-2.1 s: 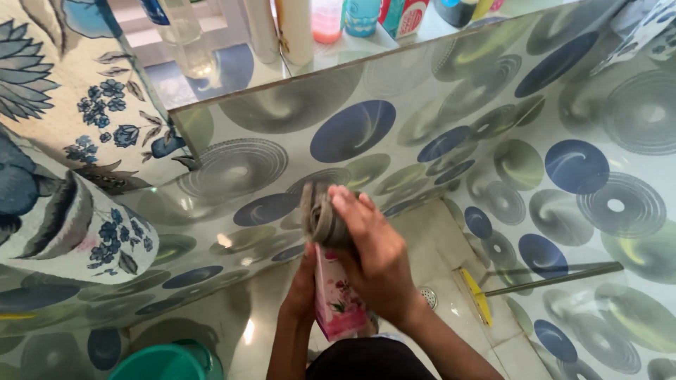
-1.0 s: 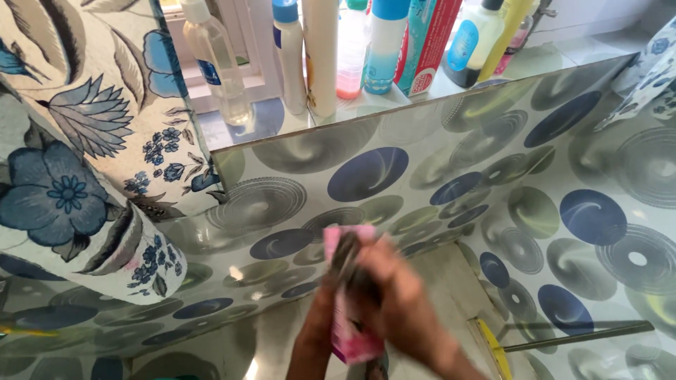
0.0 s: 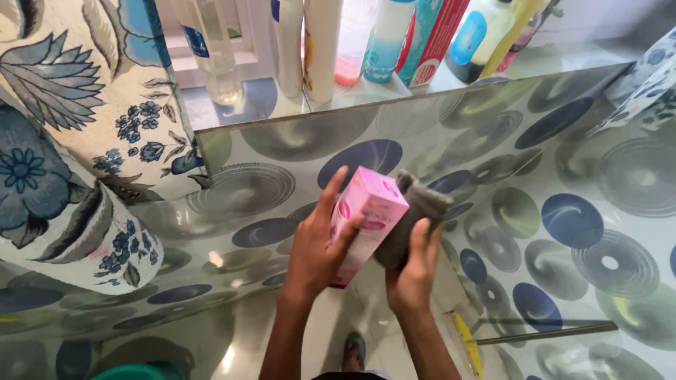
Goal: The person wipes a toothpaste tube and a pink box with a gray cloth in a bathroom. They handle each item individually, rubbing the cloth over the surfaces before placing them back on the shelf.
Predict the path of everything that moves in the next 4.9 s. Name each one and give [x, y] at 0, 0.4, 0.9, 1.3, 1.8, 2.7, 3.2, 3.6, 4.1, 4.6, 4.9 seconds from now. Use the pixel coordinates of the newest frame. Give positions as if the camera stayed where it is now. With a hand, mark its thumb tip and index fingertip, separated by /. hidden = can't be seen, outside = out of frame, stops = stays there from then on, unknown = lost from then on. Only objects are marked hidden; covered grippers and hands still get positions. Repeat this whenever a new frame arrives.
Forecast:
pink carton box: [367, 220] [359, 207] [333, 222] [345, 237] [367, 277] [312, 253] [337, 231] [335, 231] [330, 236] stops
gray cloth: [414, 216] [385, 240] [375, 238] [390, 193] [390, 216] [346, 281] [378, 269] [369, 284] [349, 292] [349, 289] [357, 285]
left hand: [361, 214]/[338, 167] [372, 215]/[336, 183] [316, 209]/[312, 188] [337, 202]/[354, 197] [360, 270]/[363, 230] [275, 238]/[294, 217] [309, 233]/[314, 204] [304, 235]/[331, 224] [297, 239]/[319, 229] [294, 238]/[315, 223] [315, 233]/[309, 217]
right hand: [427, 228]/[422, 202] [373, 243]/[376, 216] [368, 236]/[358, 218] [371, 201]/[394, 171] [377, 245]/[391, 200] [357, 303]/[366, 252] [405, 271]/[389, 247] [383, 303]/[382, 254] [357, 314]/[358, 271] [365, 304]/[364, 261] [377, 280]/[363, 259]

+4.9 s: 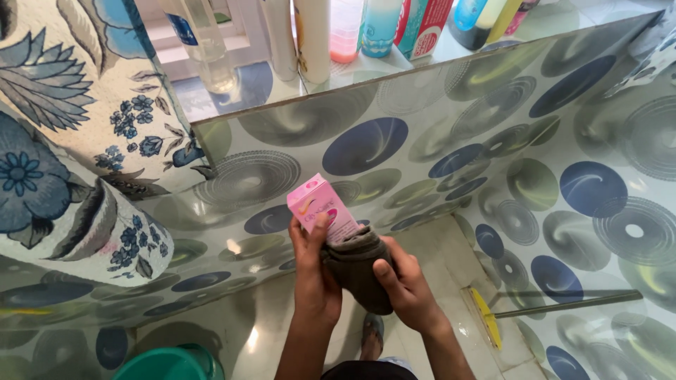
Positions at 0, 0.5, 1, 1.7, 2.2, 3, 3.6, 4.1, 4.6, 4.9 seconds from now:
pink carton box: [327, 220] [334, 227] [347, 219] [359, 231] [334, 247] [314, 239] [325, 293] [292, 243] [318, 231] [306, 229]
gray cloth: [359, 269] [359, 280] [396, 260] [381, 285] [339, 308] [349, 243] [323, 234] [316, 214] [357, 190] [349, 250]
left hand: [314, 219]/[309, 204] [310, 218]/[324, 204] [310, 226]/[313, 194] [313, 231]/[331, 209] [287, 237]/[323, 211] [291, 216]/[311, 197] [272, 220]/[308, 203] [244, 204]/[284, 180] [290, 226]/[308, 203] [283, 219]/[312, 200]
right hand: [379, 263]/[365, 243] [380, 275]/[369, 235] [435, 247]/[402, 229] [413, 282]/[388, 258] [346, 324]/[345, 271] [345, 258]/[351, 209] [315, 264]/[330, 201] [303, 242]/[317, 185] [336, 207]/[359, 163] [340, 276]/[351, 224]

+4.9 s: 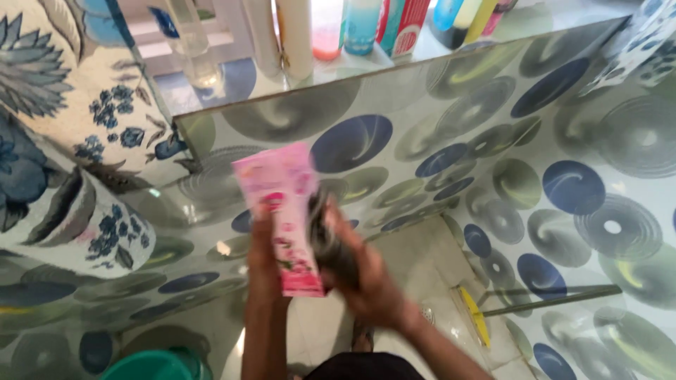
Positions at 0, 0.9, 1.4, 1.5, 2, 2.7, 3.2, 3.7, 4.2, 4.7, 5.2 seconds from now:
pink carton box: [289, 222] [355, 247] [350, 235] [356, 253] [341, 245] [348, 224] [328, 209] [352, 237] [292, 213] [288, 224] [334, 253]
gray cloth: [331, 241] [392, 179] [352, 293] [362, 207] [343, 224] [355, 244] [366, 238] [365, 163] [324, 250] [330, 245] [370, 192]
left hand: [265, 211]/[296, 194] [328, 227]/[346, 214] [331, 214]/[366, 207] [336, 217]/[369, 212] [323, 206]/[351, 206] [334, 201]/[362, 206] [318, 191]/[330, 187] [347, 215]/[349, 202] [287, 220]/[297, 206] [256, 222]/[291, 209] [317, 250]/[319, 223]
right hand: [321, 268]/[332, 214] [376, 219]/[403, 174] [370, 269]/[347, 256] [374, 260]/[352, 241] [355, 259]/[330, 241] [370, 229]/[362, 206] [365, 239]/[365, 197] [359, 196]/[370, 152] [313, 258]/[321, 211] [319, 266]/[331, 225] [357, 205]/[371, 176]

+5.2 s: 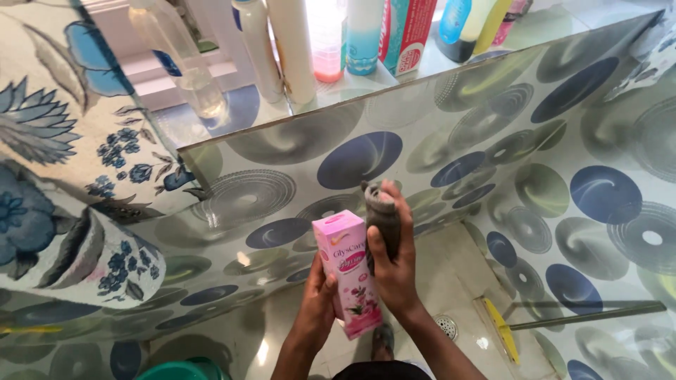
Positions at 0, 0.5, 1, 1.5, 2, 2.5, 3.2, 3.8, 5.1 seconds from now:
pink carton box: [349, 274] [337, 267] [323, 243] [331, 256] [323, 243] [331, 271] [350, 258] [308, 247] [250, 257]
gray cloth: [382, 216] [394, 222] [342, 286] [359, 267] [349, 273] [339, 248] [347, 232] [338, 275] [259, 310]
left hand: [332, 273]/[334, 243] [316, 257]/[319, 233] [314, 252]/[323, 233] [328, 253]/[323, 225] [310, 231]/[312, 207] [313, 232]/[335, 223] [325, 231]/[359, 231] [283, 233]/[319, 220] [211, 246]/[254, 228]
right hand: [370, 230]/[384, 200] [392, 224]/[415, 193] [344, 320]/[344, 290] [342, 288]/[353, 248] [348, 289]/[339, 266] [359, 262]/[342, 244] [360, 268]/[344, 252] [325, 279]/[336, 243] [278, 319]/[263, 310]

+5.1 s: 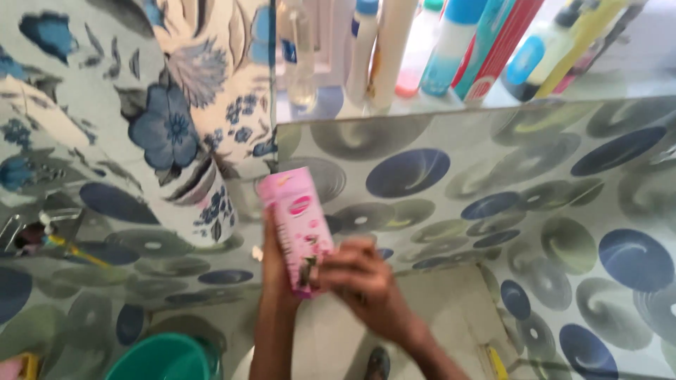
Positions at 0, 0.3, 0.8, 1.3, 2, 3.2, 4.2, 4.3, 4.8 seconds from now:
pink carton box: [299, 232] [328, 236] [352, 281] [366, 269] [310, 259] [374, 270] [336, 256] [326, 258] [323, 238]
gray cloth: [312, 274] [336, 209] [373, 235] [420, 223] [320, 318] [399, 247] [341, 297] [338, 305] [353, 277]
left hand: [268, 215]/[307, 207] [293, 206]/[328, 197] [325, 247]/[357, 242] [350, 234]/[364, 226] [272, 231]/[319, 233] [359, 230]/[388, 233] [308, 226]/[348, 236] [294, 233]/[345, 238] [284, 215]/[312, 204]
right hand: [325, 288]/[317, 274] [340, 224]/[333, 201] [364, 242]/[359, 220] [400, 229]/[409, 211] [343, 337]/[326, 339] [412, 268]/[405, 249] [348, 308]/[344, 292] [343, 311]/[341, 299] [356, 285]/[356, 275]

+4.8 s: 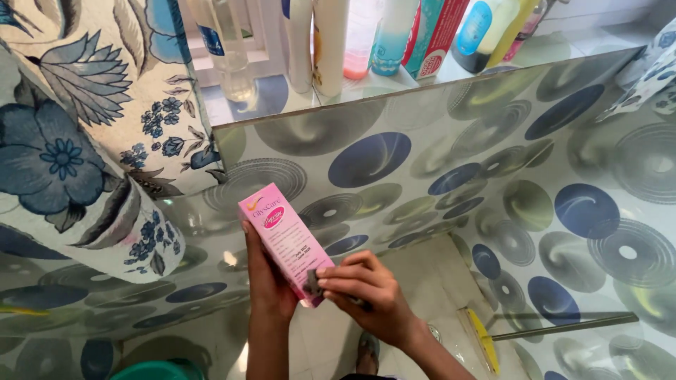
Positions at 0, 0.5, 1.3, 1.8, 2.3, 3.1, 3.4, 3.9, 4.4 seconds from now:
pink carton box: [287, 245] [317, 284] [315, 277] [287, 273] [297, 273] [316, 245] [334, 247] [319, 244] [326, 264]
gray cloth: [322, 286] [348, 239] [331, 250] [313, 309] [329, 278] [349, 263] [354, 239] [338, 277] [334, 237]
left hand: [240, 228]/[271, 210] [284, 239]/[332, 246] [284, 240]/[316, 235] [265, 253]/[304, 234] [279, 248]/[307, 231] [274, 227]/[304, 207] [303, 215]/[317, 196] [284, 209]/[315, 202] [290, 220]/[319, 213]
right hand: [326, 293]/[325, 283] [340, 222]/[342, 216] [327, 239]/[320, 233] [305, 334]/[305, 305] [328, 292]/[324, 269] [352, 275]/[339, 254] [359, 248]/[350, 230] [349, 298]/[334, 279] [334, 247]/[336, 227]

